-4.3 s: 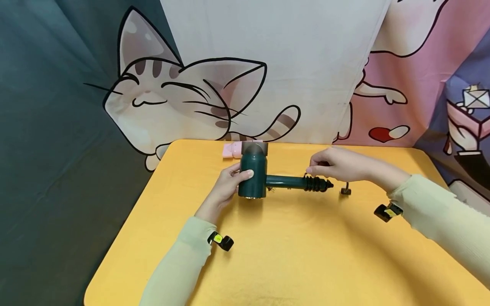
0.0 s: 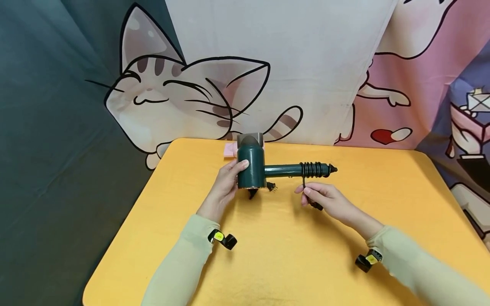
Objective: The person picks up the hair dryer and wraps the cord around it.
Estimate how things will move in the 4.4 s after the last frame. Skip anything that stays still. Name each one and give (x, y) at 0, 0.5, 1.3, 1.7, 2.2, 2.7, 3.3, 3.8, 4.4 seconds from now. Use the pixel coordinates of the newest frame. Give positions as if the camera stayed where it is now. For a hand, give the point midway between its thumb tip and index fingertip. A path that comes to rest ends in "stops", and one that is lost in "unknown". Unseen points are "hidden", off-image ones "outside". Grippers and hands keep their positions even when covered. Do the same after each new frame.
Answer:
dark green hair dryer with black cord: (271, 171) (274, 174) (276, 194) (274, 197) (274, 199) (276, 201) (285, 194) (304, 170) hidden
left hand: (248, 160) (250, 163) (258, 176) (256, 177) (258, 178) (262, 179) (267, 162) (252, 163) unknown
right hand: (302, 194) (303, 201) (303, 199) (299, 201) (300, 212) (301, 221) (305, 219) (312, 195) unknown

